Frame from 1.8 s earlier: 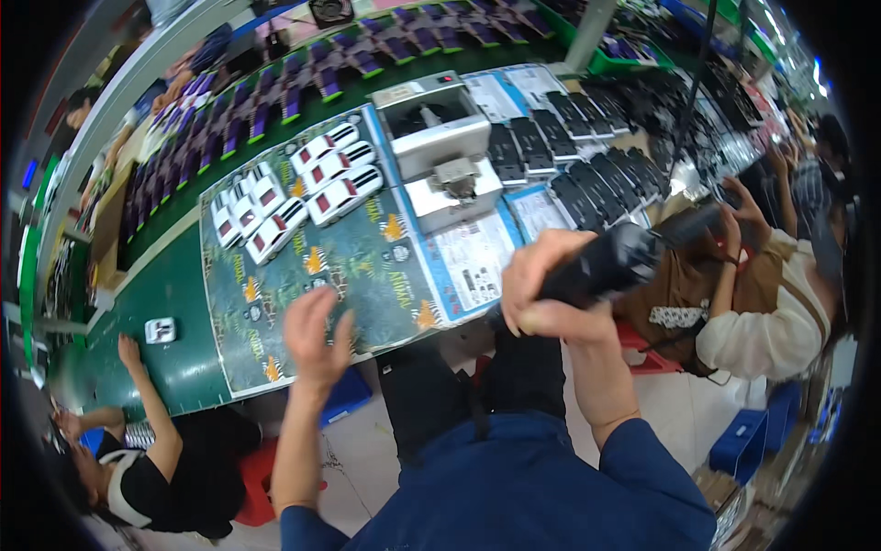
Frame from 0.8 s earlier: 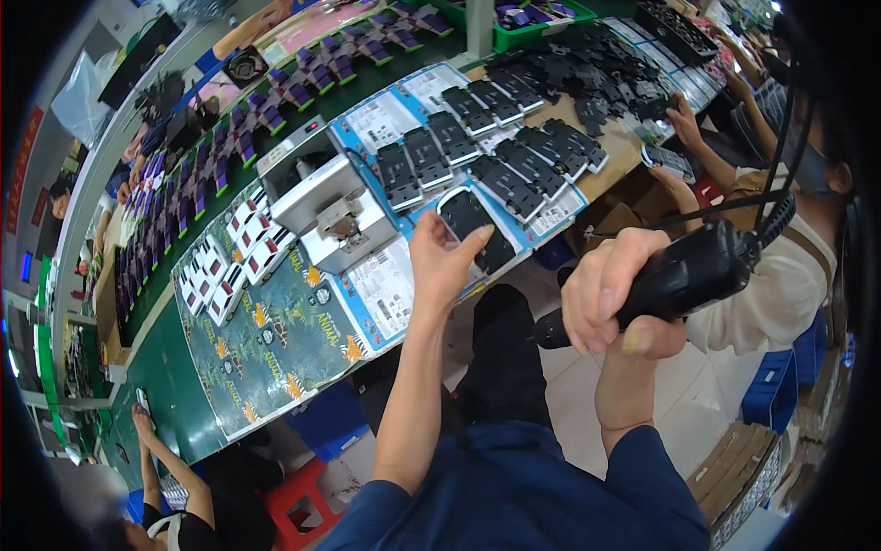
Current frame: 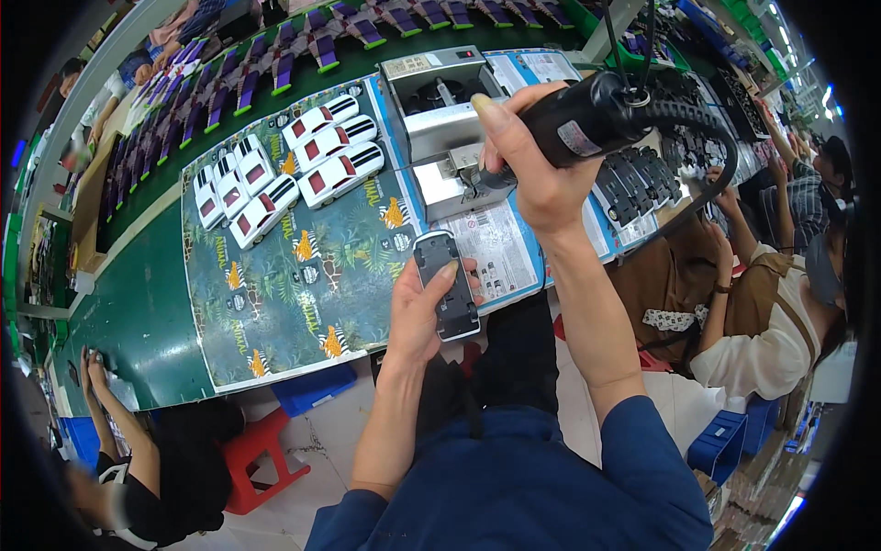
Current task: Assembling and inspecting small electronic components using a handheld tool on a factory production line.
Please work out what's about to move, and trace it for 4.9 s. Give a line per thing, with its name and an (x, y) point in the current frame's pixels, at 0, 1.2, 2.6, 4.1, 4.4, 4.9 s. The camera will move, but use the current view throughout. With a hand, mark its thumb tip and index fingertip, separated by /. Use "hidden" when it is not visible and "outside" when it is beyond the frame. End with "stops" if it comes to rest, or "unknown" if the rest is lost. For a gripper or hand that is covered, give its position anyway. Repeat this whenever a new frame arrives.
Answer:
black electric screwdriver: (571, 127) (537, 202) (577, 248) (641, 271) (635, 276) (711, 317)
white toy car with black chassis: (446, 285) (449, 296) (408, 304) (379, 313) (191, 325) (107, 361)
left hand: (451, 267)/(452, 253) (466, 269)/(464, 258) (439, 276)/(421, 237) (406, 320)/(380, 243) (275, 343)/(216, 294) (474, 290)/(471, 267)
right hand: (486, 110)/(500, 119) (431, 232)/(463, 230) (519, 253)/(525, 244) (608, 286)/(598, 262) (634, 291)/(618, 260) (678, 359)/(677, 328)

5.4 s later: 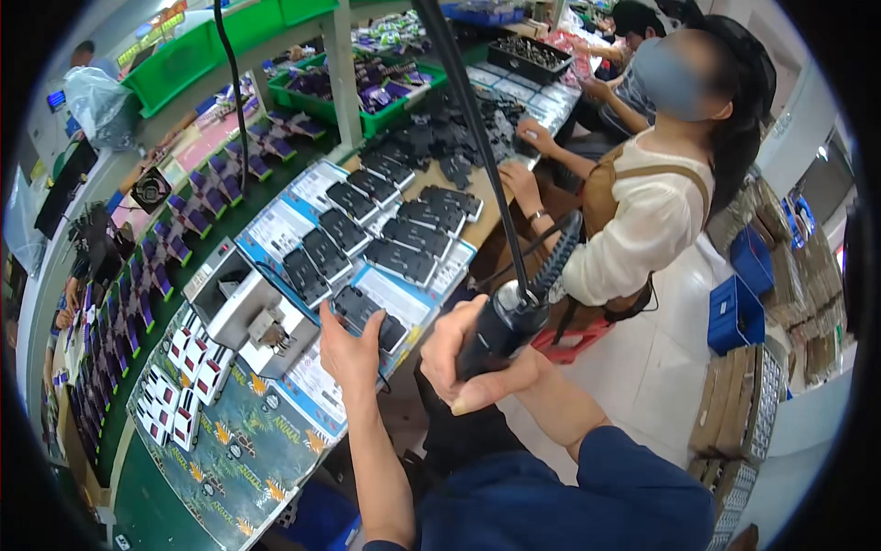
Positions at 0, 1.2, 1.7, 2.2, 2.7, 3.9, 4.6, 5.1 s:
black electric screwdriver: (498, 331) (264, 303) (250, 285) (256, 327) (260, 354) (263, 289) (287, 374) (286, 391)
white toy car with black chassis: (369, 318) (285, 430) (282, 423) (276, 423) (271, 431) (246, 436) (237, 438) (223, 443)
left hand: (378, 315)/(324, 302) (278, 417)/(278, 407) (305, 407)/(298, 395) (305, 401)/(299, 390) (308, 405)/(302, 391) (308, 414)/(285, 391) (302, 411)/(284, 388) (288, 407)/(287, 390)
right hand: (456, 405)/(451, 380) (219, 343)/(229, 328) (212, 310)/(227, 312) (228, 341)/(240, 333) (227, 399)/(238, 386) (229, 305)/(237, 301) (263, 409)/(272, 399) (264, 444)/(275, 424)

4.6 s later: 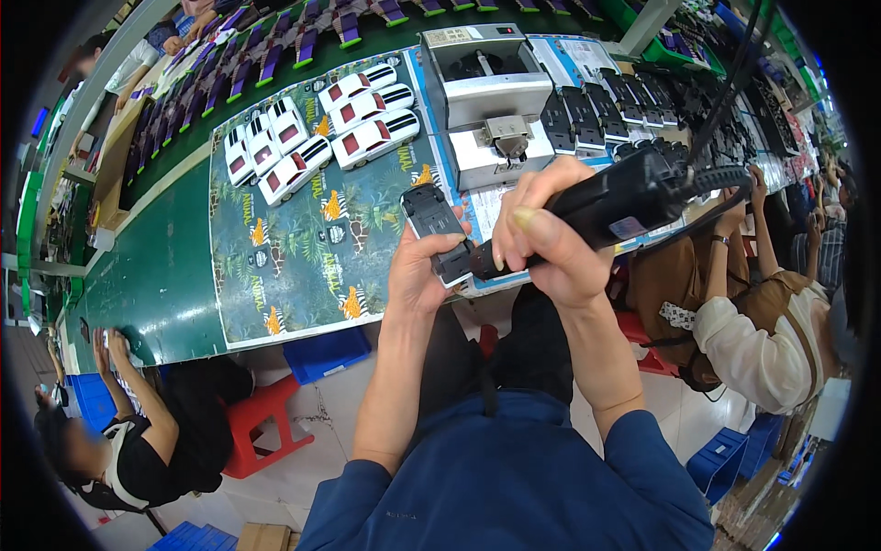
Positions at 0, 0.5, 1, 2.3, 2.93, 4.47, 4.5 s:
black electric screwdriver: (599, 209) (554, 221) (629, 227) (771, 313) (770, 261) (582, 177) (574, 178)
white toy car with black chassis: (439, 234) (418, 228) (693, 247) (701, 315) (701, 315) hidden hidden
white toy car with black chassis: hidden hidden (665, 168) (687, 186) (703, 227) (458, 256) (457, 255)
left hand: (456, 240)/(446, 204) (443, 226)/(449, 209) (442, 223)/(434, 199) (631, 167)/(588, 155) (606, 213)/(593, 191) (477, 234)/(481, 220) (476, 233)/(480, 219)
right hand: (523, 223)/(529, 217) (459, 263)/(491, 246) (547, 251)/(564, 239) (738, 360)/(731, 319) (746, 274)/(735, 251) (472, 177)/(499, 170) (465, 182)/(493, 176)

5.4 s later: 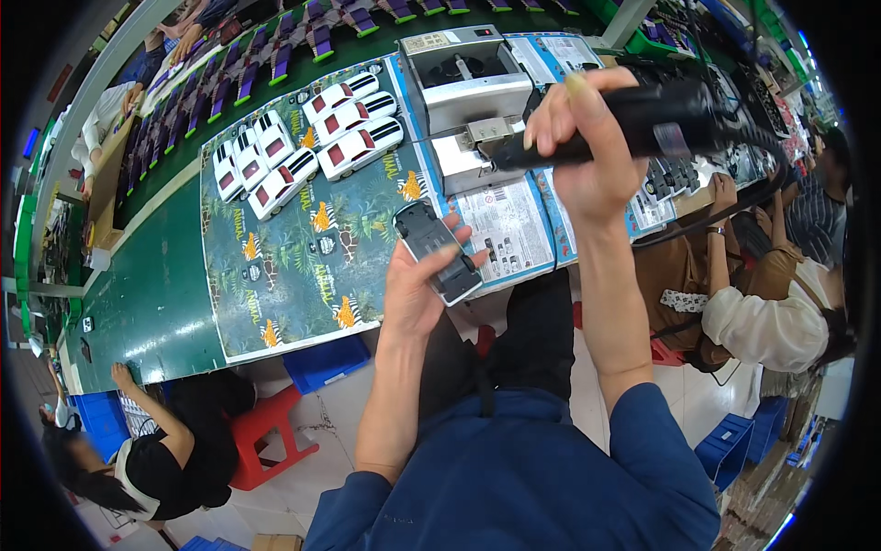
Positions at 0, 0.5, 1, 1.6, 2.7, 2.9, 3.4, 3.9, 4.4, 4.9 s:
black electric screwdriver: (619, 127) (548, 91) (571, 217) (549, 227) (646, 228) (634, 227) (655, 254) (768, 317) (771, 313) (633, 121)
white toy car with black chassis: (438, 252) (430, 263) (405, 268) (428, 261) (375, 261) (278, 302) (126, 315) (126, 315) (126, 315) hidden
white toy car with black chassis: hidden hidden hidden hidden hidden hidden hidden (657, 170) (654, 186) (472, 257)
left hand: (445, 244)/(438, 216) (442, 256)/(429, 217) (446, 246)/(430, 213) (414, 215)/(450, 206) (397, 218)/(404, 189) (374, 292)/(354, 227) (388, 291)/(371, 264) (650, 168)/(617, 156) (647, 188)/(626, 169) (453, 230)/(462, 227)
right hand: (573, 94)/(573, 92) (473, 83)/(488, 103) (489, 238)/(498, 228) (452, 288)/(483, 257) (644, 243)/(615, 212) (642, 240)/(613, 210) (657, 280)/(638, 244) (753, 381)/(737, 334) (749, 365)/(739, 319) (562, 97)/(575, 99)

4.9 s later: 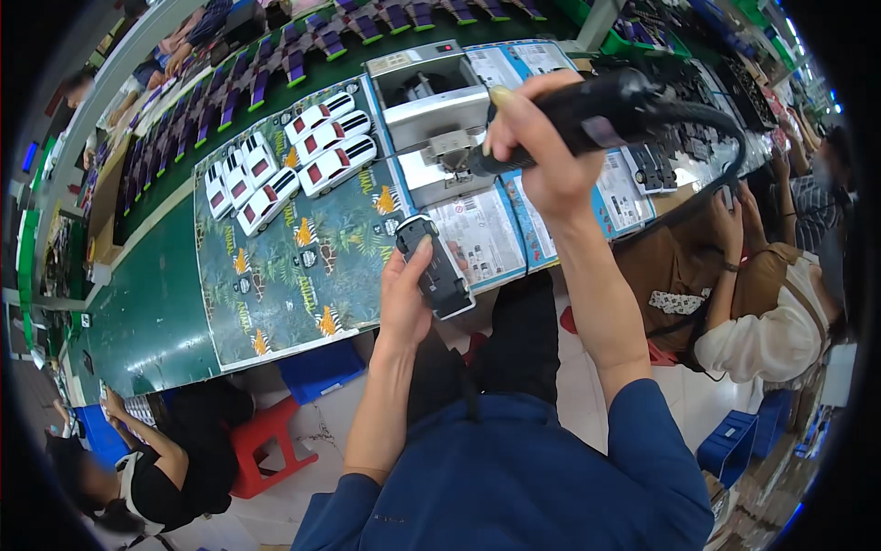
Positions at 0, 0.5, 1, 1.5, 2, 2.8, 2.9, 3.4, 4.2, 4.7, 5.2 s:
black electric screwdriver: (571, 121) (529, 95) (498, 125) (498, 177) (465, 172) (536, 106) (531, 103) (527, 157) (506, 236) (526, 228) (488, 164)
left hand: (423, 241)/(434, 237) (432, 245)/(436, 237) (432, 246)/(436, 235) (441, 251)/(442, 235) (441, 252)/(444, 244) (434, 258)/(428, 227) (433, 256)/(425, 225) (438, 265)/(422, 223) (424, 256)/(420, 221) (421, 258)/(418, 225) (447, 245)/(450, 208)
right hand: (496, 106)/(512, 106) (449, 87)/(461, 102) (434, 121)/(451, 140) (416, 180)/(437, 179) (376, 214)/(403, 205) (474, 90)/(479, 99) (462, 88)/(471, 101) (468, 151)/(480, 173) (420, 288)/(452, 266) (452, 269)/(467, 250) (427, 191)/(435, 156)

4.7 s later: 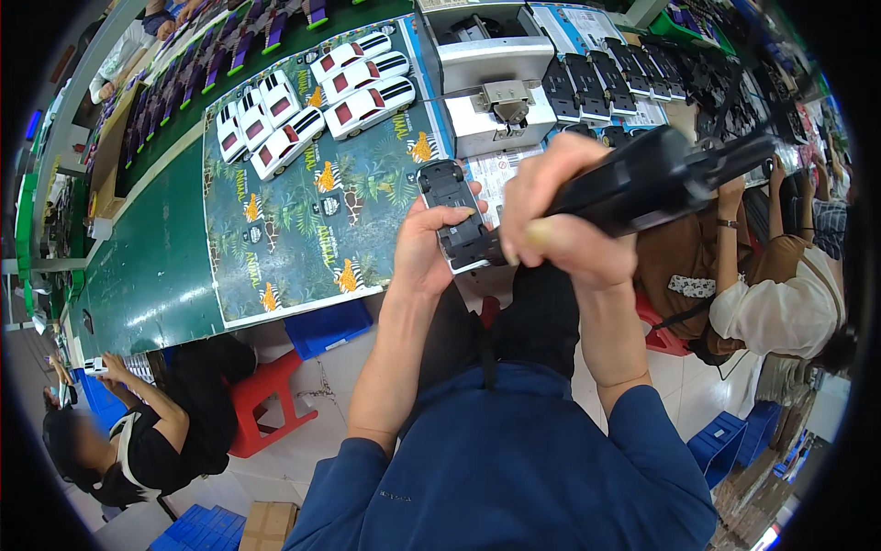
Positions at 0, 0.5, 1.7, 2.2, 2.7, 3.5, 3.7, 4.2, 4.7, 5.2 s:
black electric screwdriver: (613, 193) (561, 117) hidden (609, 119) (609, 123) (607, 118) (607, 119) (554, 84) (617, 148) (631, 177)
white toy car with black chassis: (456, 215) (497, 223) (512, 205) (509, 204) (511, 211) (511, 211) (514, 212) (501, 199) (438, 194) (381, 209)
left hand: (459, 213)/(456, 176) (514, 200)/(514, 159) (468, 244)/(462, 229) (473, 253)/(454, 229) (472, 254)/(461, 238) (470, 255)/(462, 240) (471, 258)/(462, 237) (457, 181)/(493, 155) (455, 227)/(439, 168) (405, 238)/(385, 183)
right hand: (526, 227)/(540, 208) (493, 137)/(499, 100) unknown

